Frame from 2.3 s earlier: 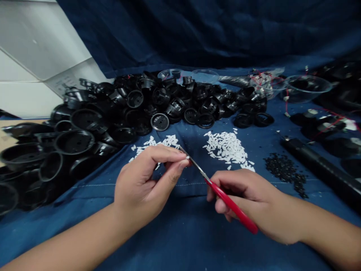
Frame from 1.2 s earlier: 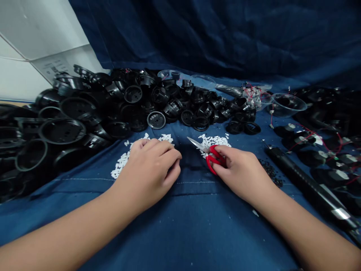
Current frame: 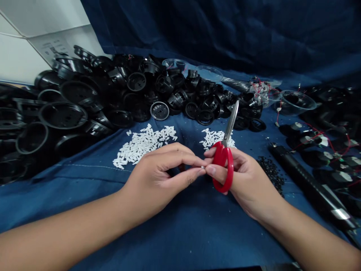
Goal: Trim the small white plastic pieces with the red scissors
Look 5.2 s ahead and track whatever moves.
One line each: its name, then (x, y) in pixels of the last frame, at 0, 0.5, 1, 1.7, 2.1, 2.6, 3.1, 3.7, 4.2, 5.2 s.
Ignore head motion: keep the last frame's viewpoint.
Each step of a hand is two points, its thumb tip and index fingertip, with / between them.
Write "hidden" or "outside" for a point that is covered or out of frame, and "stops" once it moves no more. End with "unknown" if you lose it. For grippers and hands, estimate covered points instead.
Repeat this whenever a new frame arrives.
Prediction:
red-handled scissors: (226, 148) (216, 151) (238, 136) (235, 144) (212, 146) (210, 148) (218, 150) (225, 158) (213, 182) (210, 184)
small white plastic piece: hidden hidden hidden hidden hidden hidden hidden (196, 160) (189, 151) (187, 151)
left hand: (200, 169)/(206, 168) (169, 142)/(172, 139) (191, 159)/(192, 156) (192, 159)/(195, 157) (171, 142)/(168, 139) (183, 154)/(182, 153) (196, 171)/(201, 163) (197, 167)/(200, 162) (190, 158)/(187, 152) (186, 155)/(184, 155)
right hand: (206, 168)/(206, 156) (221, 161)/(219, 157) (217, 156)/(219, 147) (213, 161)/(215, 152) (216, 156)/(215, 151) (213, 156)/(210, 150) (202, 172)/(205, 156) (205, 180)/(210, 165) (211, 206)/(204, 200) (198, 212)/(201, 201)

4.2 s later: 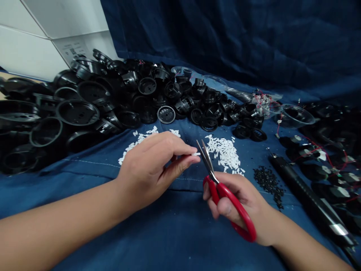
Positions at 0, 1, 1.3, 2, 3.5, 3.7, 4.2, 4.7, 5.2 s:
red-handled scissors: (218, 187) (214, 188) (212, 191) (214, 189) (207, 160) (207, 161) (221, 164) (226, 156) (233, 155)
left hand: (197, 162)/(195, 156) (194, 159)/(192, 158) (195, 160)/(194, 162) (193, 160)/(193, 161) (191, 167)/(195, 166) (195, 170)/(198, 170) (204, 185)/(207, 180) (203, 176)/(206, 170) (198, 169)/(201, 168)
right hand: (216, 209)/(206, 204) (202, 215)/(204, 205) (197, 226)/(204, 206) (199, 217)/(210, 208) (214, 172)/(208, 163) (214, 173)/(208, 165) (204, 184)/(207, 169) (209, 169)/(207, 164) (226, 159)/(215, 158)

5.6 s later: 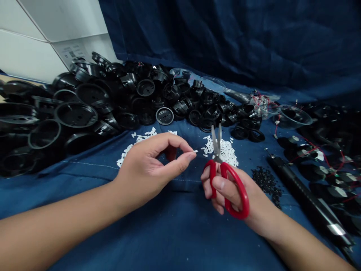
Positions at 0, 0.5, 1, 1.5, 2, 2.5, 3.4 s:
red-handled scissors: (220, 167) (211, 184) (211, 185) (210, 185) (211, 184) (214, 183) (209, 150)
left hand: (194, 154)/(190, 155) (190, 150)/(188, 150) (192, 157)/(190, 157) (192, 159)/(192, 160) (192, 159)/(191, 160) (191, 160)/(191, 159) (178, 148)/(180, 146)
right hand: (212, 179)/(203, 179) (210, 196)/(198, 207) (208, 194)/(199, 207) (207, 196)/(201, 209) (210, 192)/(202, 210) (211, 192)/(208, 207) (209, 160)/(210, 155)

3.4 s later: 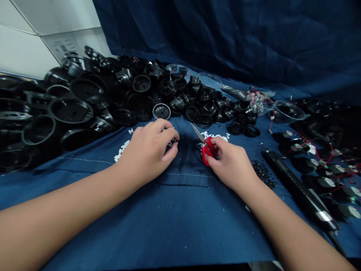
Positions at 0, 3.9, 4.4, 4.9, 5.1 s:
red-handled scissors: (206, 145) (204, 155) (202, 153) (199, 150) (198, 148)

